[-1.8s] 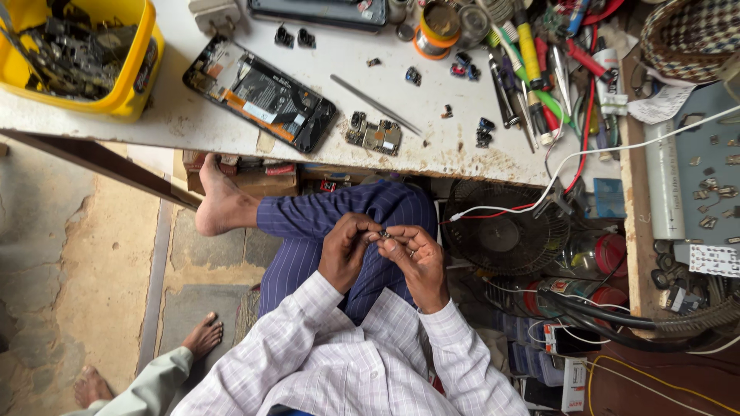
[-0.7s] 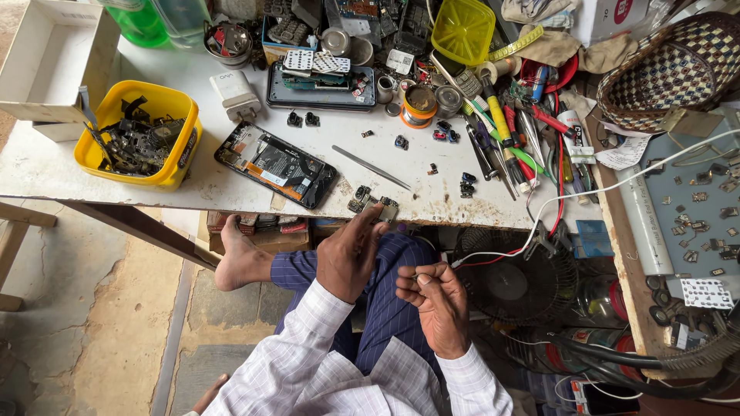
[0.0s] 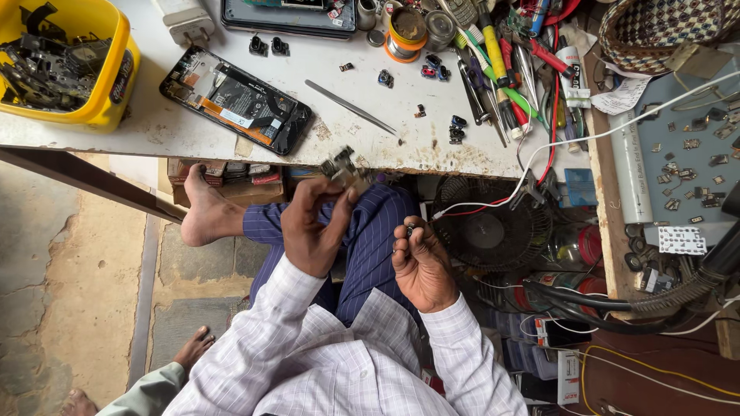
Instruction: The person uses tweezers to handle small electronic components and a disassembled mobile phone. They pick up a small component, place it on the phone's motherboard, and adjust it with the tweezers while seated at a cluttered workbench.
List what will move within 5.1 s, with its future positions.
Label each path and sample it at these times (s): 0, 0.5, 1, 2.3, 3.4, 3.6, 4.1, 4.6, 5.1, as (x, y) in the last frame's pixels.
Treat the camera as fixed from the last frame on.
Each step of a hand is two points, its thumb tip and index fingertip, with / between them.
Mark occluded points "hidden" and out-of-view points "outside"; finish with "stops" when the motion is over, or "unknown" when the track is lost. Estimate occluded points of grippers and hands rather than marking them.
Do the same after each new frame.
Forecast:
phone motherboard: (346, 171) (347, 242) (358, 252) (362, 256) (350, 245) (347, 244) (345, 238) (369, 234) (372, 243)
left hand: (350, 194)/(336, 183) (341, 255)/(337, 219) (347, 266)/(350, 229) (348, 275)/(355, 236) (347, 259)/(337, 231) (346, 257)/(336, 230) (347, 251)/(331, 228) (269, 128)/(225, 151) (275, 133)/(216, 147)
right hand: (420, 236)/(410, 223) (397, 247)/(394, 240) (366, 262)/(380, 220) (366, 263)/(382, 218) (363, 264)/(389, 218) (360, 262)/(389, 215) (363, 254)/(363, 242) (389, 236)/(382, 226) (391, 240)/(390, 230)

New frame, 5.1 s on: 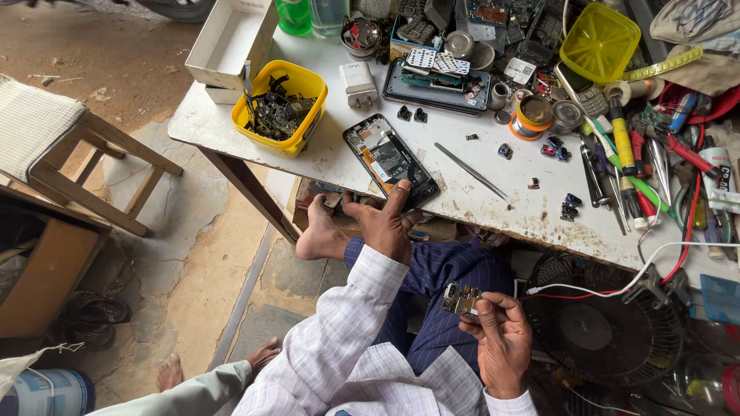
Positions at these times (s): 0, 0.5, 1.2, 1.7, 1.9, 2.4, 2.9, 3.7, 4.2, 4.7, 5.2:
phone motherboard: (464, 302) (483, 280) (448, 319) (459, 302) (446, 296) (446, 294) (440, 296) (417, 272) (403, 258) (414, 264) (420, 270)
opened black smartphone body: (390, 162) (405, 223) (433, 322) (439, 322) (441, 325) (439, 324) (436, 324) (420, 330) (404, 291) (415, 297) (420, 302)
metal tweezers: (472, 171) (472, 171) (472, 171) (472, 171) (472, 171) (472, 171) (472, 171) (472, 171) (472, 171) (470, 272) (453, 284)
left hand: (403, 184)/(352, 187) (405, 252)/(395, 223) (429, 354)/(427, 297) (436, 355)/(435, 303) (435, 357)/(435, 308) (436, 355)/(436, 305) (420, 325)/(429, 294) (402, 306)/(411, 274) (385, 294)/(393, 261) (396, 310)/(401, 268) (399, 306)/(410, 273)
right hand: (484, 305)/(484, 294) (493, 305)/(505, 278) (462, 345)/(470, 324) (476, 326)/(481, 313) (461, 321)/(467, 306) (461, 316)/(465, 300) (451, 315)/(459, 297) (389, 297)/(384, 226) (489, 192)/(494, 165) (448, 282)/(461, 266) (442, 287)/(446, 281)

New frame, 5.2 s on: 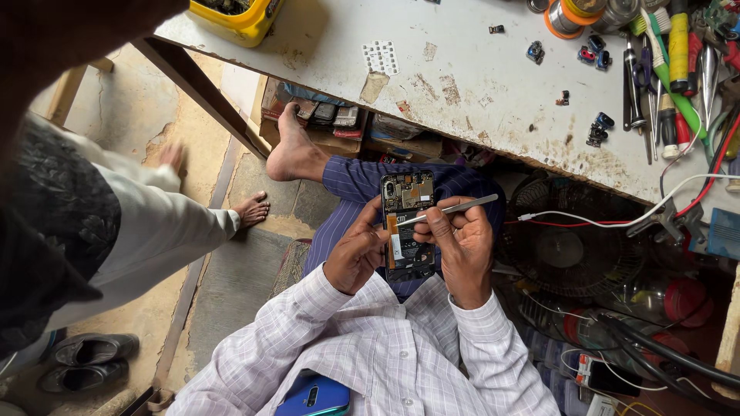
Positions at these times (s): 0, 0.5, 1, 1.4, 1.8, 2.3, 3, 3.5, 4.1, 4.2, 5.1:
metal tweezers: (447, 210) (493, 220) (488, 216) (489, 218) (485, 216) (486, 217) (497, 223) (474, 220) (473, 205) (486, 187) (470, 227)
left hand: (384, 231)/(395, 194) (383, 221)/(398, 191) (387, 219)/(398, 194) (389, 221)/(398, 195) (390, 223)/(399, 195) (389, 222)/(402, 193) (405, 225)/(405, 193) (410, 220)/(399, 178) (407, 205)/(402, 177) (406, 203)/(403, 178) (401, 203)/(402, 177)
right hand: (434, 211)/(437, 204) (480, 219)/(486, 208) (480, 217)/(482, 206) (479, 217)/(480, 208) (478, 217)/(479, 208) (479, 218)/(480, 211) (487, 228)/(488, 215) (447, 228)/(450, 192) (447, 208)/(455, 186) (467, 205)/(475, 179) (450, 224)/(464, 218)

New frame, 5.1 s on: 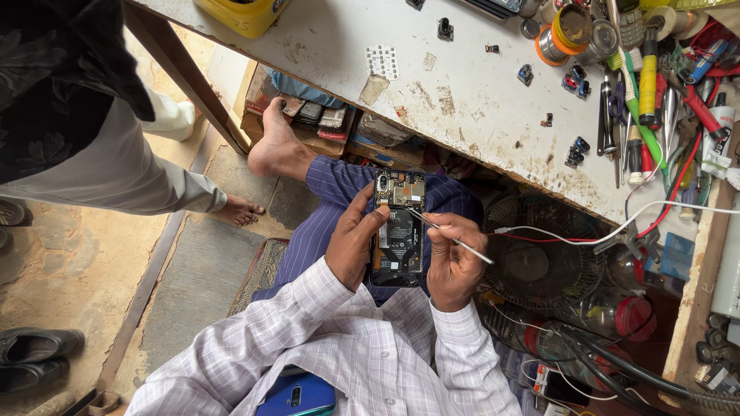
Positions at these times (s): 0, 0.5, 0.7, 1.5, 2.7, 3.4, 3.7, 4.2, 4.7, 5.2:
phone motherboard: (400, 188) (400, 188) (400, 188) (401, 188) (396, 211) (391, 220) (393, 218) (389, 226) (382, 236) (385, 246)
opened black smartphone body: (398, 229) (398, 229) (398, 228) (400, 229) (389, 240) (383, 250) (385, 249) (384, 258) (376, 266) (376, 274)
metal tweezers: (451, 237) (448, 241) (449, 242) (443, 244) (448, 243) (444, 237) (443, 238) (440, 249) (427, 259) (430, 268)
left hand: (385, 209)/(386, 183) (385, 209)/(386, 181) (385, 211)/(386, 182) (383, 210)/(387, 184) (393, 243)/(385, 201) (375, 229)/(383, 217) (377, 227)/(385, 218) (374, 251)/(373, 216) (371, 262)/(357, 209) (373, 277)/(372, 220)
right hand: (432, 232)/(445, 228) (427, 236)/(442, 233) (428, 236)/(442, 234) (425, 237)/(438, 235) (418, 243)/(434, 217) (412, 226)/(414, 214) (413, 226)/(416, 216) (411, 243)/(414, 221) (401, 253)/(409, 230) (401, 263)/(412, 236)

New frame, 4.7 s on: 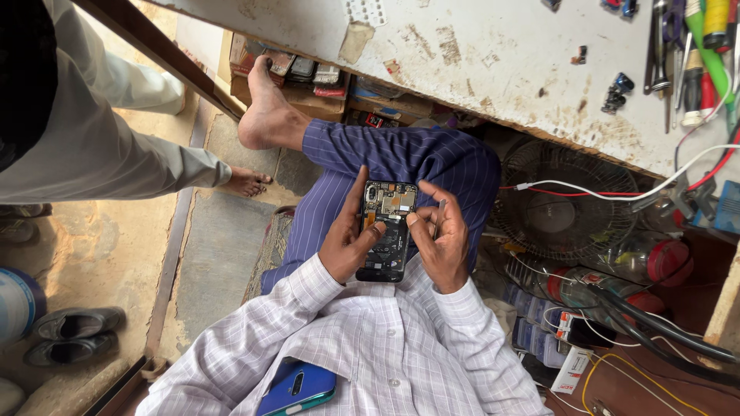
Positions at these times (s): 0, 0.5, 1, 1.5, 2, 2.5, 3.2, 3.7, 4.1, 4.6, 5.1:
phone motherboard: (390, 199) (394, 209) (392, 222) (393, 223) (394, 223) (398, 223) (395, 225) stops
opened black smartphone body: (385, 231) (386, 239) (386, 251) stops
metal tweezers: (439, 221) (443, 229) (437, 227) (432, 230) (434, 231) (437, 231) (443, 230) (439, 238) (436, 237) (444, 224) (444, 236)
left hand: (379, 227)/(362, 171) (383, 243)/(378, 183) (374, 222)/(376, 206) (385, 215)/(376, 204) (387, 215)/(383, 202) (391, 224)/(387, 207) (396, 229)/(391, 209) (395, 233)/(392, 213) (395, 227)/(389, 208) (396, 234)/(393, 201) (401, 261)/(386, 199)
right hand: (411, 216)/(419, 191) (412, 226)/(423, 197) (410, 236)/(414, 208) (407, 240)/(412, 211) (409, 239)/(414, 211) (412, 239)/(417, 211) (421, 236)/(419, 211) (409, 240)/(418, 211) (409, 240)/(416, 208) (420, 225)/(418, 211) (419, 239)/(418, 214)

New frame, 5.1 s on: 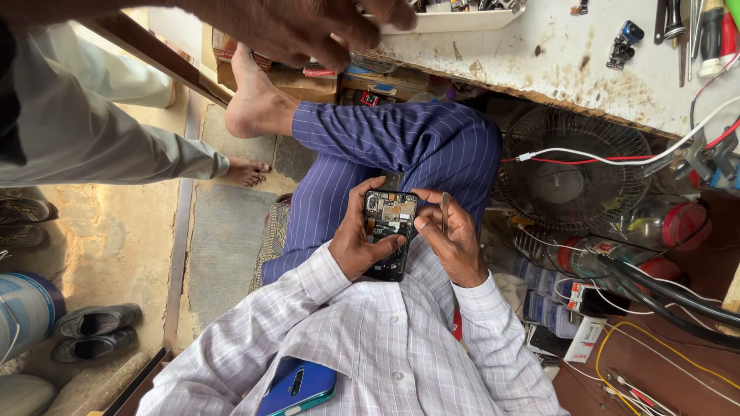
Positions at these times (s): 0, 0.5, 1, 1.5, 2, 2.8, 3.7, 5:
phone motherboard: (391, 207) (393, 209) (393, 208) (391, 208) (395, 210) (396, 213) (400, 211) (409, 164)
opened black smartphone body: (387, 233) (390, 235) (389, 235) (389, 236) (391, 235) (392, 238) (395, 233) (399, 189)
metal tweezers: (445, 214) (444, 220) (443, 221) (442, 221) (442, 223) (441, 221) hidden (438, 167)
left hand: (402, 243)/(382, 180) (401, 246)/(385, 182) (394, 244)/(384, 181) (394, 245)/(381, 182) (400, 246)/(384, 184) (403, 248)/(386, 190) (406, 246)/(394, 186) (390, 187)/(389, 144)
right hand: (419, 219)/(417, 193) (414, 229)/(416, 195) (415, 229)/(416, 194) (414, 232)/(416, 195) (412, 229)/(418, 194) (410, 225)/(418, 197) (414, 222)/(415, 198) (402, 180)/(422, 142)

